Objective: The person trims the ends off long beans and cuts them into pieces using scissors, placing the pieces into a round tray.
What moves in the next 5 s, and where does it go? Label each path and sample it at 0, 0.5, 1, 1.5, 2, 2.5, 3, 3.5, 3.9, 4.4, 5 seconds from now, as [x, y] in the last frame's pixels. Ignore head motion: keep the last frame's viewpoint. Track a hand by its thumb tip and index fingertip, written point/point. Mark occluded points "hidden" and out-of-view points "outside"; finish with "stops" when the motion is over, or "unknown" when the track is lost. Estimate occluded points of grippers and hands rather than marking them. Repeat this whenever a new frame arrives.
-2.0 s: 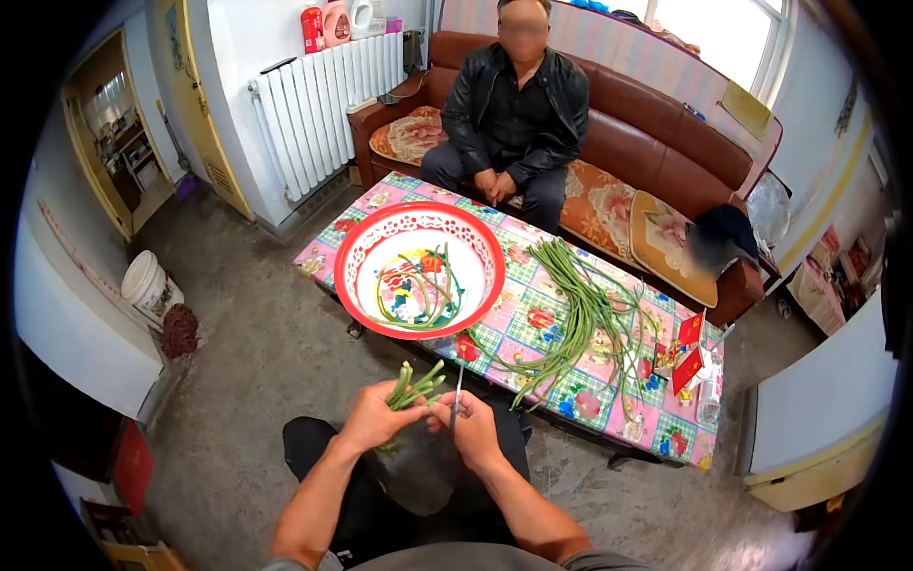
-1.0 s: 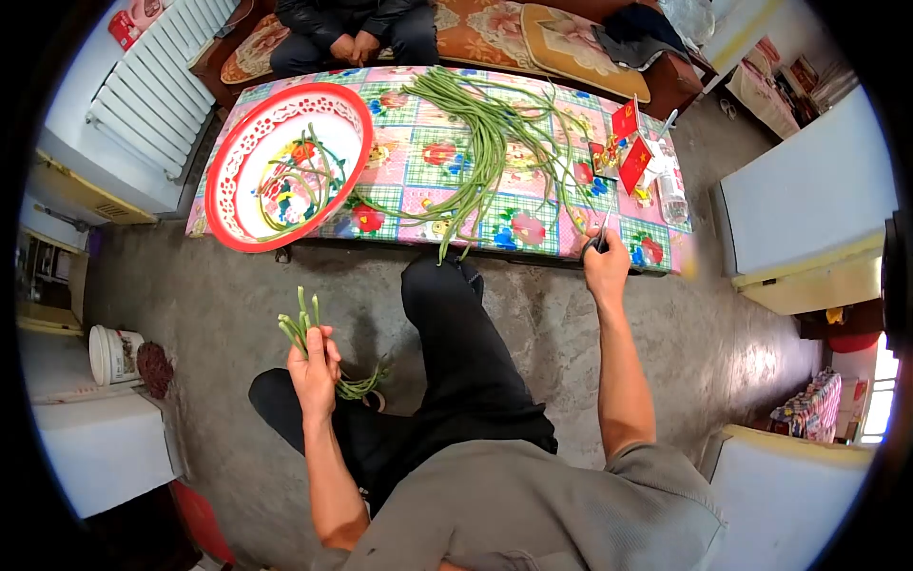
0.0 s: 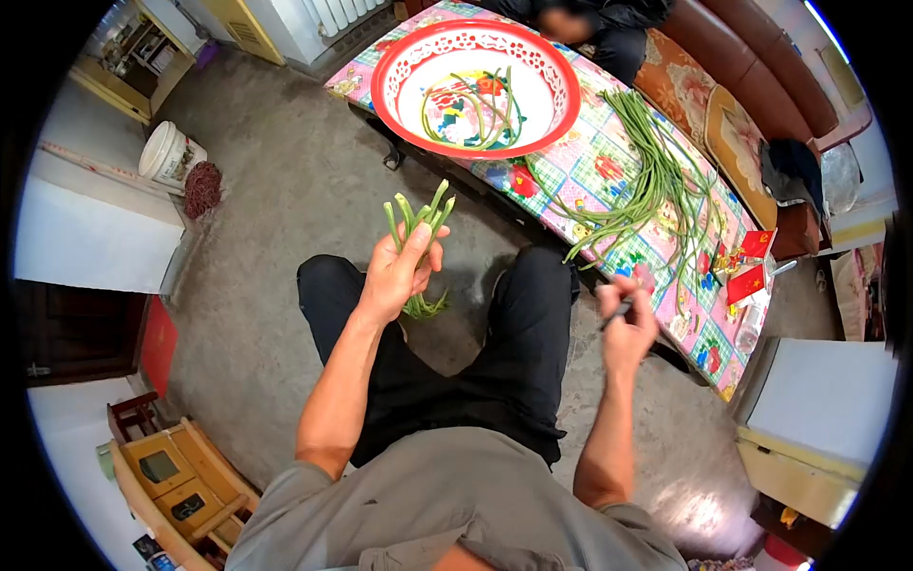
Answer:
black-handled scissors: [623, 305] [491, 243] [496, 257] [513, 254] [514, 256] [495, 246] [488, 192] [463, 242] [449, 261] stops
bunch of long green beans: [415, 243] [433, 260] [446, 270] [452, 277] [451, 282] [442, 269] [415, 208] [393, 209] [390, 215] [394, 227] [393, 225]
left hand: [424, 230]/[444, 235] [444, 259]/[456, 266] [455, 270]/[470, 280] [458, 276]/[472, 292] [458, 280]/[470, 302] [455, 264]/[466, 280] [432, 201]/[440, 214] [414, 195]/[422, 208] [415, 209]/[419, 222] [418, 219]/[403, 249] [415, 217]/[426, 235]
right hand: [607, 291]/[618, 281] [463, 246]/[462, 246] [471, 268]/[466, 267] [486, 257]/[479, 257] [485, 264]/[475, 258] [466, 250]/[469, 252] [456, 195]/[456, 195] [442, 274]/[450, 241] [429, 290]/[429, 260] [430, 281]/[434, 263] [427, 280]/[430, 274]

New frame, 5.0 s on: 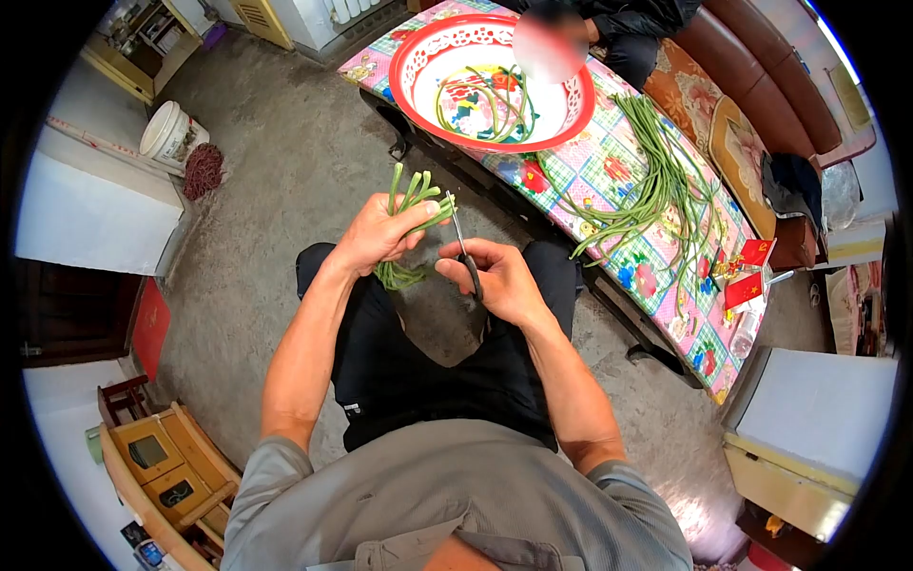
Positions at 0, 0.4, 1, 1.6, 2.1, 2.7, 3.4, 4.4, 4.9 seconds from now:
black-handled scissors: [464, 250] [461, 255] [456, 259] [464, 257] [477, 231] [481, 227] [529, 216] [506, 234] [646, 20]
bunch of long green beans: [409, 211] [410, 216] [409, 223] [405, 221] [418, 235] [425, 243] [430, 252] [406, 243] [357, 218]
small bunch of long green beans: hidden hidden hidden hidden hidden hidden [479, 233] [472, 248] [532, 96]
left hand: [432, 204]/[441, 223] [429, 209]/[436, 230] [429, 218]/[433, 238] [426, 216]/[431, 235] [443, 231]/[426, 255] [445, 243]/[443, 258] [448, 252]/[458, 267] [422, 236]/[440, 234] [362, 208]/[381, 209]
right hand: [441, 268]/[443, 262] [441, 270]/[442, 272] [437, 274]/[440, 277] [445, 268]/[442, 274] [457, 231]/[450, 229] [460, 227]/[454, 232] [508, 205]/[504, 209] [481, 223]/[488, 230] [582, 13]/[589, 33]

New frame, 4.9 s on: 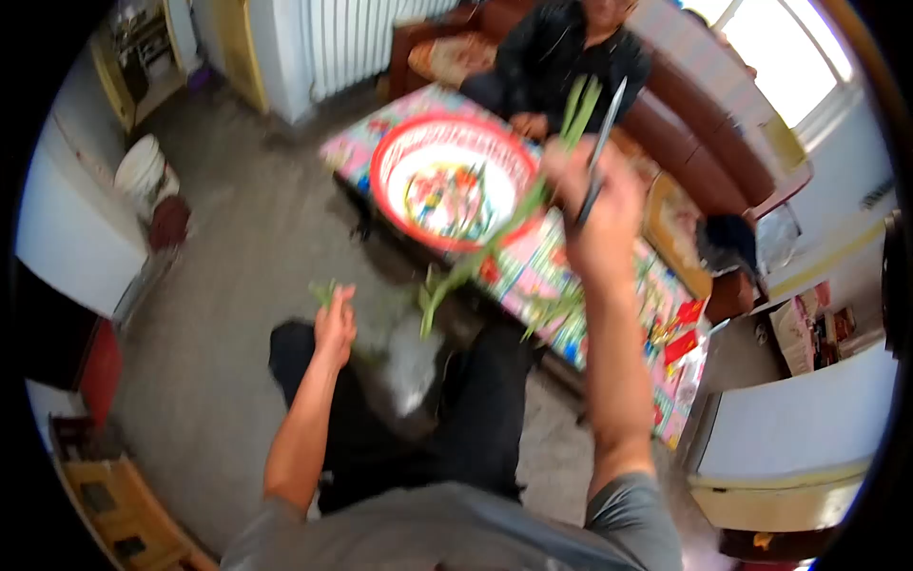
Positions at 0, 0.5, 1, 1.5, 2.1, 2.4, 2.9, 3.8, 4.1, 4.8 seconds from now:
black-handled scissors: [596, 160] [580, 92] [506, 154] [531, 202] [449, 312] [438, 312] [444, 320] [449, 325] [445, 332] [459, 322]
bunch of long green beans: [331, 300] [331, 311] [337, 307] [346, 311] [392, 313] [395, 327] [401, 348] [420, 353] [418, 351] [426, 341]
small bunch of long green beans: [514, 221] [516, 123] [496, 192] [487, 201] stops
left hand: [337, 290]/[353, 293] [334, 288]/[349, 291] [344, 286]/[358, 291] [347, 291]/[362, 293] [399, 308]/[411, 313] [406, 324]/[412, 342] [414, 335]/[415, 360] [429, 354]/[423, 376] [438, 368]/[431, 380] [430, 336]/[433, 340]
right hand: [553, 156]/[555, 169] [556, 85]/[550, 92] [492, 165]/[501, 168] [514, 192]/[520, 188] [425, 315]/[424, 306] [415, 318]/[411, 310] [423, 326]/[418, 332] [426, 330]/[424, 333] [422, 343]/[421, 339] [432, 328]/[435, 327]

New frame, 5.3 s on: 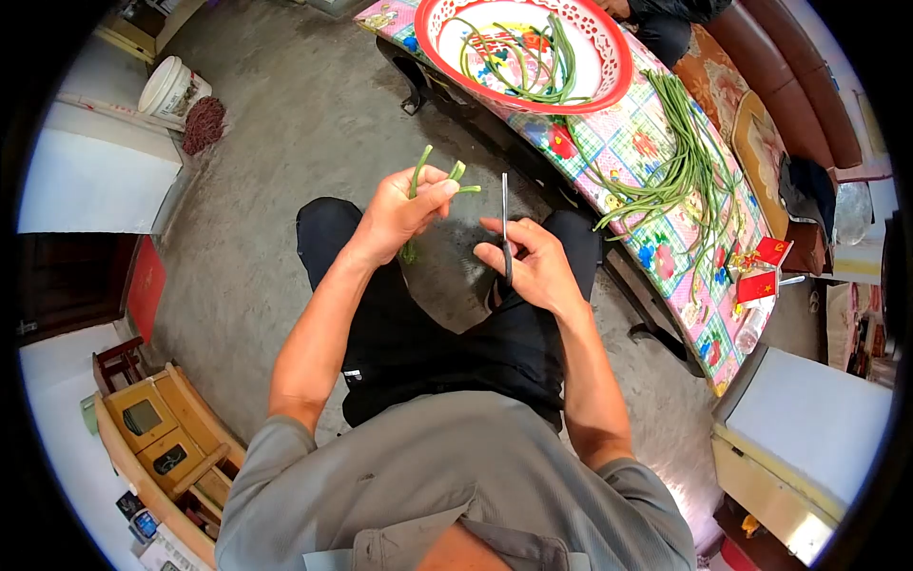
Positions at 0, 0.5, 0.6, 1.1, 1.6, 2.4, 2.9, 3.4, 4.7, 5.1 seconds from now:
black-handled scissors: [505, 237] [481, 251] [484, 248] [482, 244] [475, 248] [474, 248] [486, 240] [484, 247] [483, 188] [562, 135]
bunch of long green beans: [434, 188] [432, 194] [434, 198] [438, 203] [434, 204] [428, 213] [441, 227] [448, 238] [424, 127] [501, 186]
left hand: [453, 185]/[451, 196] [448, 189]/[454, 190] [451, 193]/[458, 195] [461, 206]/[460, 212] [456, 210]/[455, 216] [443, 208]/[447, 222] [452, 202]/[452, 234] [462, 222]/[466, 248] [391, 46]/[418, 62] [484, 251]/[500, 235]
right hand: [478, 254]/[487, 225] [460, 277]/[464, 239] [460, 275]/[464, 238] [460, 263]/[465, 236] [454, 262]/[457, 245] [454, 260]/[453, 256] [466, 260]/[469, 240] [468, 270]/[470, 255] [440, 185]/[462, 174] [531, 110]/[529, 112]

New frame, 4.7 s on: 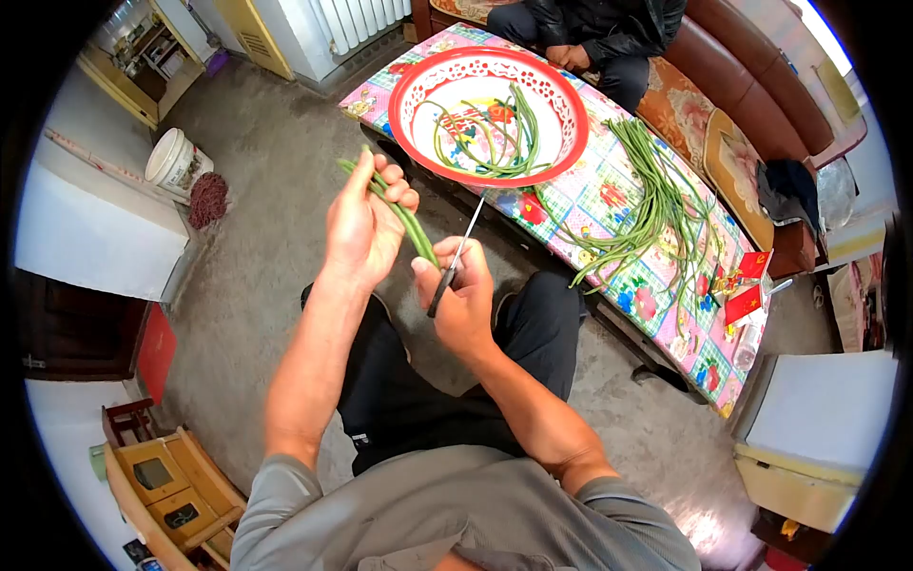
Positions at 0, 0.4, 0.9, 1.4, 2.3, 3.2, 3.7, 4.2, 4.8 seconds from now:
black-handled scissors: [452, 267] [510, 212] [573, 59] [648, 259] [696, 178] [656, 157] [678, 160] [753, 152] [764, 164]
bunch of long green beans: [402, 214] [475, 259] [536, 109] [493, 148] stops
bunch of long green beans: hidden hidden hidden hidden [688, 239] [670, 213] [677, 196] [734, 196] [726, 218]
left hand: [363, 151]/[386, 163] [462, 321]/[476, 305] [480, 105]/[479, 93] [456, 157]/[455, 144] [622, 253]/[615, 240] [613, 251]/[611, 241] [610, 246]/[609, 237] [631, 213]/[626, 195] [678, 112]/[677, 68]
right hand: [415, 268]/[433, 257] [480, 195]/[481, 197] [546, 51]/[543, 61] [634, 238]/[638, 232] [681, 176]/[690, 178] [653, 167]/[657, 170] [670, 164]/[673, 164] [739, 148]/[739, 150] [726, 159]/[716, 157]

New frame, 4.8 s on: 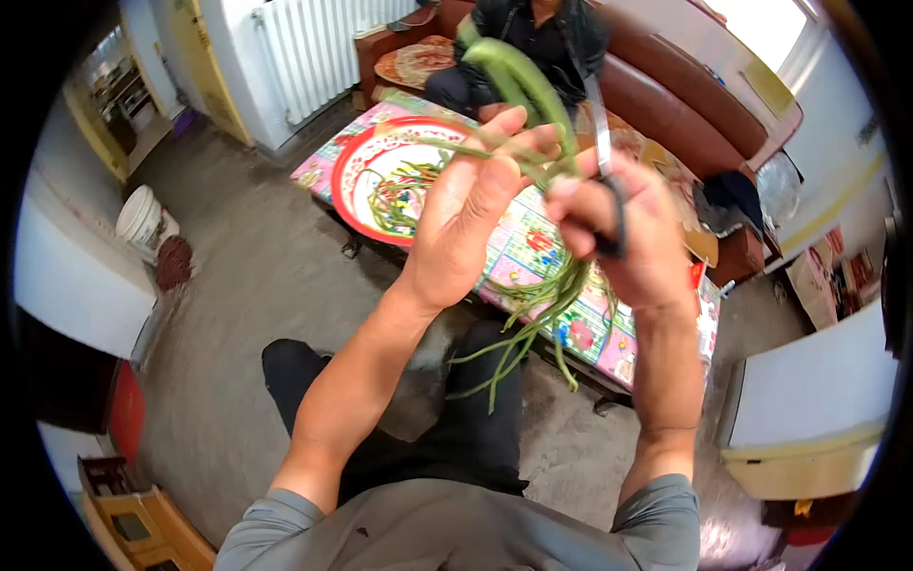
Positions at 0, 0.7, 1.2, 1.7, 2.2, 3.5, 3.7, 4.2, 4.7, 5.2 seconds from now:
black-handled scissors: [606, 174] [346, 302] [345, 304] [383, 296] [389, 310] [412, 325] [411, 324] [409, 323] [420, 323] [423, 325]
bunch of long green beans: [571, 228] [288, 274] [188, 258] [332, 293] [357, 323] [381, 336] [381, 335] [384, 343] [391, 331] [391, 337]
left hand: [498, 157]/[526, 117] [262, 231]/[286, 210] [153, 187]/[184, 152] [328, 294]/[349, 284] [354, 326]/[371, 334] [374, 346]/[380, 355] [374, 346]/[378, 358] [380, 351]/[385, 360] [386, 335]/[391, 346] [387, 340]/[393, 348]
right hand: [563, 181]/[562, 182] [314, 306]/[316, 300] [315, 317]/[319, 301] [351, 300]/[354, 276] [359, 321]/[363, 312] [385, 326]/[382, 315] [385, 326]/[383, 314] [381, 331]/[386, 328] [393, 327]/[393, 320] [397, 326]/[397, 322]

